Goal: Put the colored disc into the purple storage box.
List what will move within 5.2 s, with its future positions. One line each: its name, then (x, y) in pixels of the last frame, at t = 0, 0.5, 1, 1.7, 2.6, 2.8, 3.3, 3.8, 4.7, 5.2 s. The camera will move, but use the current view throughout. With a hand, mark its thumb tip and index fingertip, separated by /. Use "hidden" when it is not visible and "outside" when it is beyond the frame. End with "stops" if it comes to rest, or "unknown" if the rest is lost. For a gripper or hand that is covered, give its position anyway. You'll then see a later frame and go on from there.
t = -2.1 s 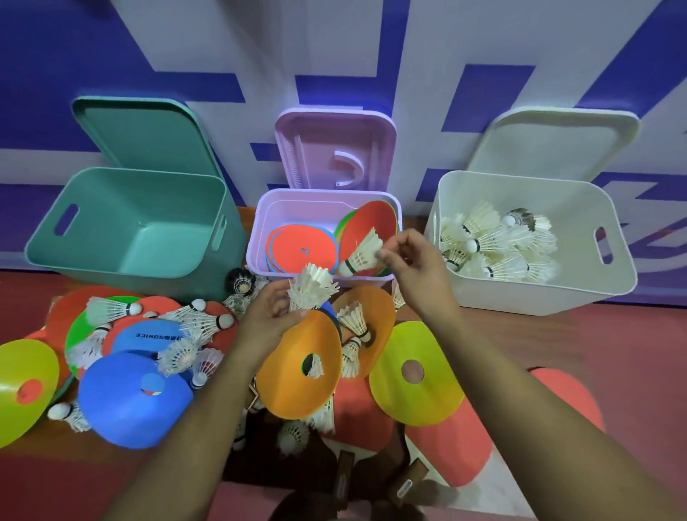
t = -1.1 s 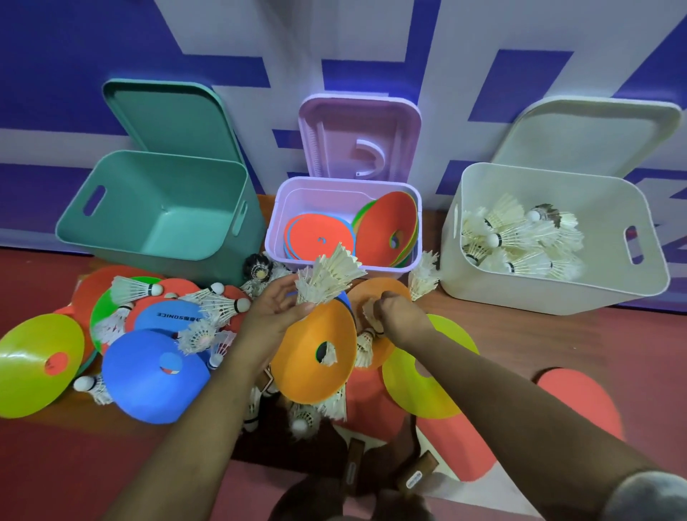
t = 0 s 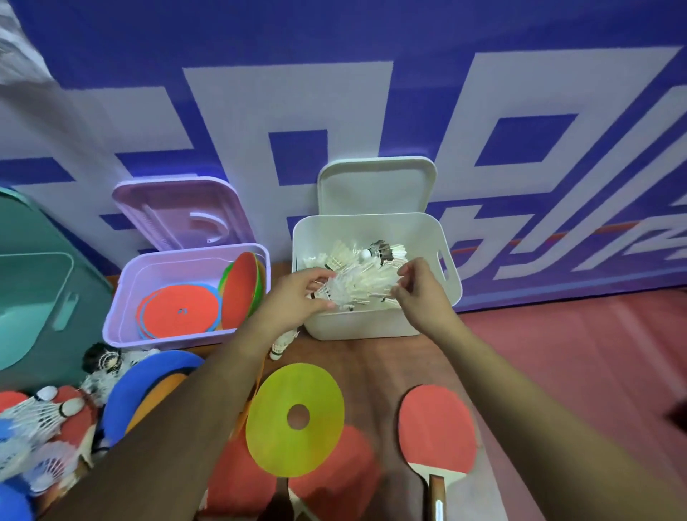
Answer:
stack of white shuttlecocks: (357, 284) (373, 301) hidden hidden hidden hidden hidden hidden hidden hidden
stack of white shuttlecocks: hidden hidden hidden outside outside outside (122, 489) (111, 421) (113, 410) (93, 433)
white shuttlecock: hidden hidden hidden (156, 515) (189, 499) (192, 502) (153, 484) (116, 407) (114, 397) (93, 420)
white shuttlecock: (221, 419) (221, 419) (221, 419) (221, 419) (221, 419) (221, 419) (221, 419) (221, 419) (223, 406) (227, 387)
left hand: (335, 308)/(337, 275) (352, 311)/(355, 287) (231, 361)/(239, 346) outside/(141, 513) outside outside/(92, 505) outside/(130, 476) (116, 457)/(119, 428) (127, 442)/(126, 419) (110, 463)/(107, 437)
right hand: (397, 287)/(401, 276) (410, 300)/(405, 302) (362, 312)/(366, 293) outside/(177, 511) (205, 495)/(213, 495) (213, 493)/(212, 507) (172, 476)/(159, 495) (215, 445)/(231, 424) (234, 408)/(237, 391) (240, 376)/(245, 379)

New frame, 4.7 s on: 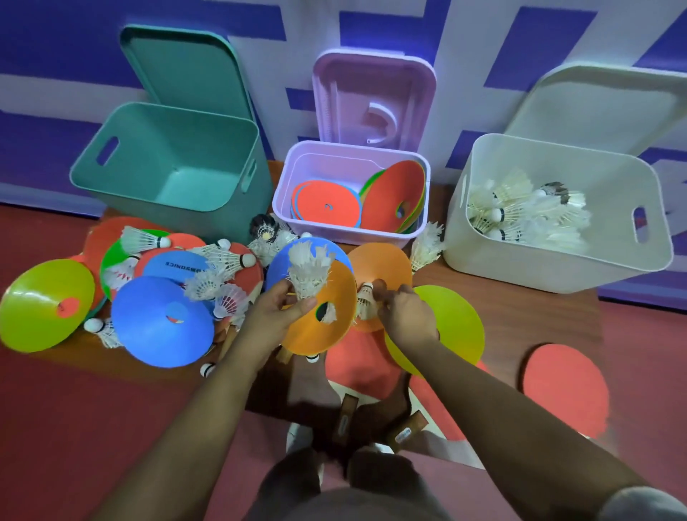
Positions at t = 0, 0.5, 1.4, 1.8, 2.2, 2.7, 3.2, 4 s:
stack of white shuttlecocks: (308, 270) (296, 282) (147, 237) (127, 230) (142, 239) (149, 234) (146, 234) (234, 185)
white shuttlecock: (310, 259) (297, 271) hidden hidden hidden hidden hidden hidden
white shuttlecock: (366, 301) (379, 285) (153, 221) (134, 215) (152, 225) hidden hidden hidden
white shuttlecock: (203, 285) (203, 285) (203, 285) (201, 286) (173, 214) (169, 214) (162, 215) hidden
white shuttlecock: (231, 262) (231, 262) (231, 262) (231, 262) (231, 262) (231, 262) (226, 266) (270, 131)
left hand: (318, 300)/(315, 280) (309, 311)/(303, 290) (141, 283)/(149, 257) (127, 270)/(125, 249) (137, 274)/(135, 254) (141, 273)/(136, 254) (136, 274)/(135, 255) (227, 232)/(231, 203)
right hand: (382, 305)/(383, 291) (397, 277)/(398, 282) (160, 211)/(165, 193) (195, 301)/(201, 287) (177, 219)/(179, 227) (160, 213)/(170, 207) (227, 272)/(227, 243) (282, 140)/(280, 150)

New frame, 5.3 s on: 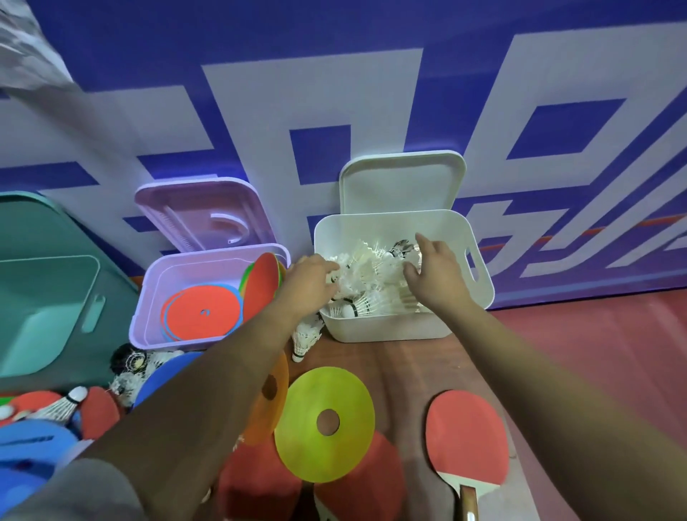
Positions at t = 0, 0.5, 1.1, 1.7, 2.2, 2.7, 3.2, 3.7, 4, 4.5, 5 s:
orange disc cone: (249, 424) (249, 424) (207, 423) (194, 379) (153, 378) (174, 366) (246, 369) (254, 378) (256, 372) (218, 340) (212, 348)
light orange disc cone: (270, 390) (270, 390) (270, 390) (270, 390) (256, 388) (237, 316) (245, 374) (252, 380) (255, 373) (218, 340) (210, 348)
yellow disc cone: (325, 423) (325, 423) (325, 423) (325, 423) (325, 423) (325, 423) (325, 423) (325, 423) (317, 422) (292, 367) (210, 353)
left hand: (335, 281)/(339, 266) (213, 369)/(222, 361) (147, 421)/(138, 401) (118, 378)/(145, 368) (84, 395)/(116, 369) (118, 378)/(145, 361) (170, 388)/(186, 390) (197, 395)/(197, 394) (202, 389)/(205, 387) (183, 358)/(188, 356) (138, 366)/(157, 359)
right hand: (408, 264)/(418, 239) (276, 350)/(277, 343) (226, 412)/(216, 420) (255, 368)/(254, 387) (279, 387)/(277, 398) (277, 317)/(273, 330) (279, 387)/(288, 351) (355, 421)/(381, 415) (368, 429)/(364, 423) (361, 343)/(355, 346) (268, 337)/(262, 334)

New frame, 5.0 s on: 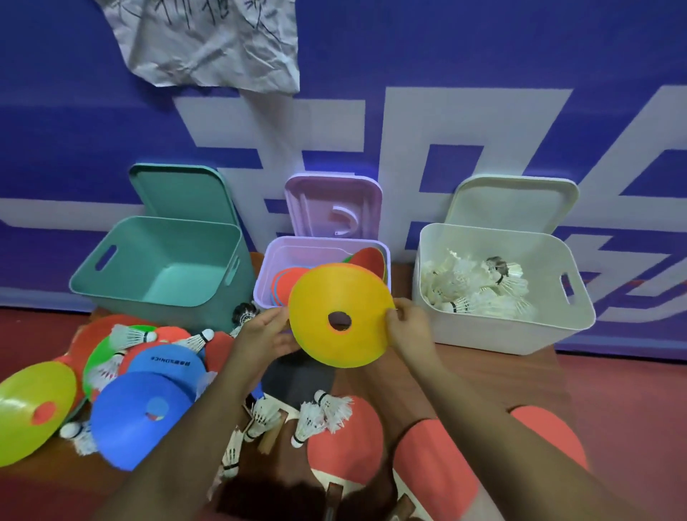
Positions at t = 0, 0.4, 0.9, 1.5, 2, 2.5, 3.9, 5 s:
orange disc cone: (339, 313) (338, 263) (358, 280) stops
light orange disc cone: (339, 313) (332, 258) (355, 277) stops
yellow disc cone: (340, 316) (335, 266) (355, 280) stops
stack of white shuttlecocks: (308, 423) (308, 423) (308, 423) (308, 423) (308, 431) (284, 414) (205, 349) (174, 336)
white shuttlecock: (334, 409) (334, 409) (334, 409) (334, 409) (342, 393) (308, 393) (224, 348) hidden
white shuttlecock: hidden hidden hidden (210, 389) (210, 389) (210, 389) (210, 389) (209, 362)
left hand: (291, 312)/(301, 312) (307, 279)/(302, 280) (330, 295)/(331, 294) (288, 352)/(290, 355) (303, 427)/(307, 422) (277, 407)/(278, 380) (179, 374)/(189, 339) (147, 367)/(153, 336)
right hand: (389, 312)/(381, 310) (369, 253)/(368, 255) (376, 278)/(379, 279) (341, 388)/(349, 383) (337, 393)/(335, 405) (309, 403)/(312, 411) (232, 340)/(230, 348) (214, 368)/(221, 378)

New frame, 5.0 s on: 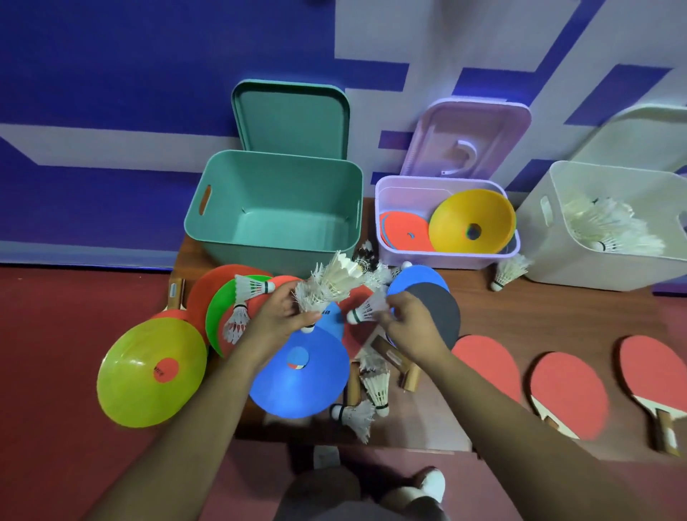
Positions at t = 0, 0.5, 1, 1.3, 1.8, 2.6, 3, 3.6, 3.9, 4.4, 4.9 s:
stack of white shuttlecocks: (327, 284) (473, 238) (676, 205) (667, 216) hidden hidden hidden hidden hidden hidden hidden
white shuttlecock: (368, 309) (501, 233) outside (678, 220) hidden hidden hidden hidden hidden hidden hidden
white feather shuttlecocks: (509, 272) (509, 272) (509, 272) (509, 272) (509, 272) (500, 296) (488, 285) (467, 287) (477, 275) (587, 218) (638, 192)
white shuttlecock: hidden hidden hidden hidden hidden (533, 250) (533, 250) (505, 275) (562, 250) outside outside
left hand: (320, 317)/(313, 285) (443, 268)/(441, 227) (646, 222)/(635, 194) (646, 225)/(638, 201) (594, 218)/(604, 210) (510, 310)/(487, 286) (502, 296)/(495, 283) (481, 299)/(477, 288) (496, 289)/(489, 273) (621, 235)/(627, 216) (674, 206)/(676, 184)
right hand: (382, 315)/(392, 324) (514, 240)/(526, 244) outside outside (682, 218)/(671, 209) (534, 295)/(537, 297) (546, 269)/(539, 275) (521, 280)/(517, 281) (579, 258)/(579, 258) outside outside

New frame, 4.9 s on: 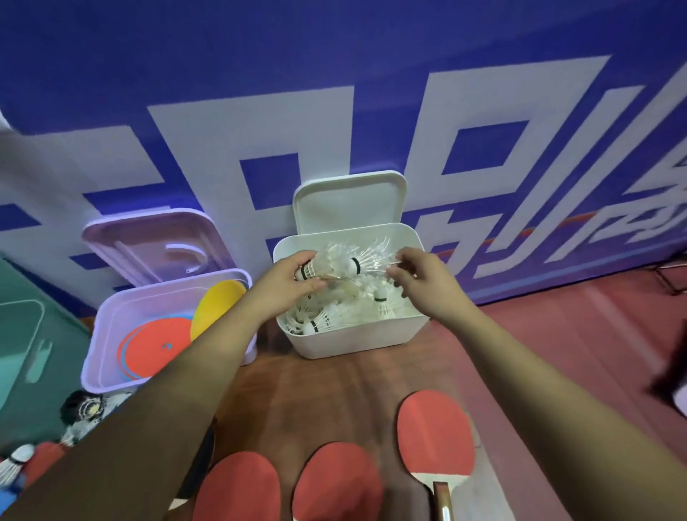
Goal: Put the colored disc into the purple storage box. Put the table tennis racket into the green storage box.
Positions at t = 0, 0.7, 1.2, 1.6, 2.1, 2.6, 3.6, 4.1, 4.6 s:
red table tennis racket: (338, 486) (338, 486) (338, 486) (339, 493) (338, 474) (338, 461) outside outside outside
red table tennis racket: (435, 438) (435, 438) (435, 438) (435, 438) (435, 438) (435, 440) (161, 513) outside outside
left hand: (327, 283)/(328, 260) (364, 262)/(385, 245) (302, 362)/(319, 353) (300, 489)/(293, 483) (306, 494)/(309, 474) (319, 488)/(317, 463) outside outside outside
right hand: (391, 268)/(395, 272) (398, 301)/(419, 302) (388, 404)/(387, 398) outside (387, 491)/(381, 500) (431, 518)/outside outside outside/(0, 483) outside

